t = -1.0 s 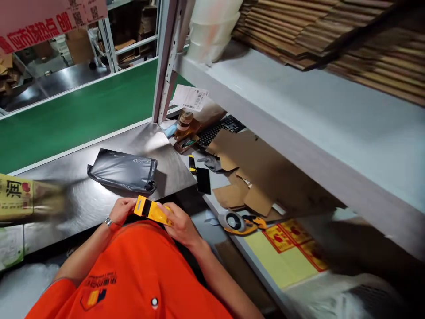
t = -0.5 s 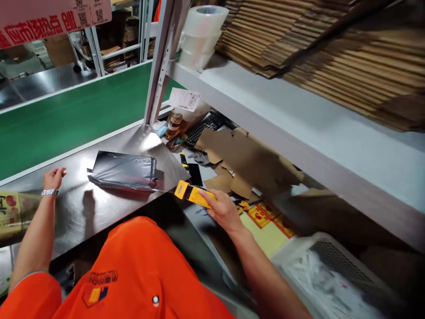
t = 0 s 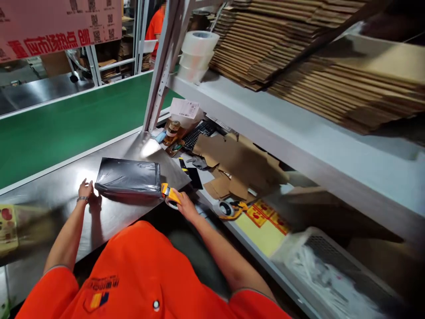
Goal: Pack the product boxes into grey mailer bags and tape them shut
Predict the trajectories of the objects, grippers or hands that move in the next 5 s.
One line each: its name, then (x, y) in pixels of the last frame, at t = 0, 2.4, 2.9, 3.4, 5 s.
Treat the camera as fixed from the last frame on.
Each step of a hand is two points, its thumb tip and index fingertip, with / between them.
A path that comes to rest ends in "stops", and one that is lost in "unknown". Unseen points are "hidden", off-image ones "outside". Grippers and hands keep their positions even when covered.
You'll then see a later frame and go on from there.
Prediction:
box wrapped in grey mailer bag: (129, 177) (118, 175) (127, 182) hidden (129, 185)
yellow tape dispenser: (171, 195) (146, 208) (149, 230) (115, 233) (154, 168)
left hand: (92, 180)/(89, 178) (104, 191)/(104, 205) (128, 202)/(123, 215) unknown
right hand: (179, 204)/(171, 190) (151, 210)/(141, 197) (155, 236)/(152, 222) (117, 240)/(111, 225) (170, 169)/(156, 161)

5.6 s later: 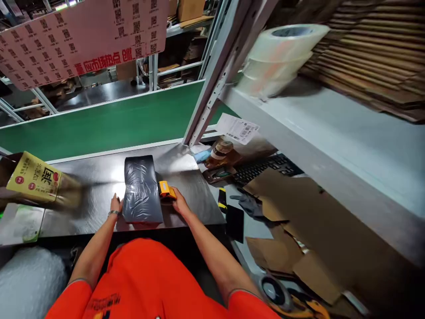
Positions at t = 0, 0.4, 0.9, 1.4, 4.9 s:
box wrapped in grey mailer bag: (141, 190) (144, 191) (145, 174) (142, 151) (142, 183)
yellow tape dispenser: (171, 189) (170, 193) (172, 168) (166, 163) (195, 178)

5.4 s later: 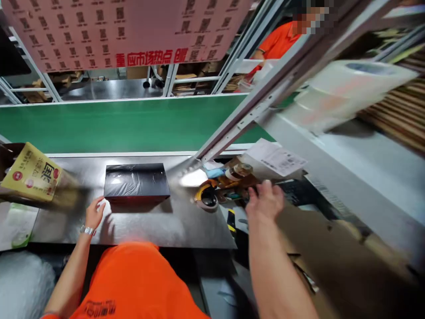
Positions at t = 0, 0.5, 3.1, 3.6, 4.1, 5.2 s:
white shipping label: (276, 159) (229, 168) (122, 180) stops
white label backing paper: hidden hidden (256, 318) outside hidden hidden
left hand: (105, 202)/(105, 199) (111, 213)/(114, 212) (104, 206)/(108, 198) (157, 259)/(156, 250) (176, 301)/(171, 288) (185, 292)/(181, 282)
right hand: (263, 182)/(269, 185) (234, 170)/(242, 178) (251, 314)/outside outside outside outside

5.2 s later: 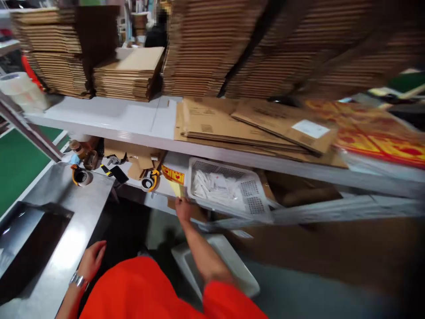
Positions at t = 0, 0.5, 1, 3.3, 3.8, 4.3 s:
yellow sheet of fragile stickers: (174, 180) (128, 234) (111, 227) hidden hidden (99, 229)
red and yellow fragile sticker: hidden hidden hidden (3, 234) (7, 230) (13, 224)
left hand: (108, 248)/(109, 245) (110, 222)/(113, 230) unknown

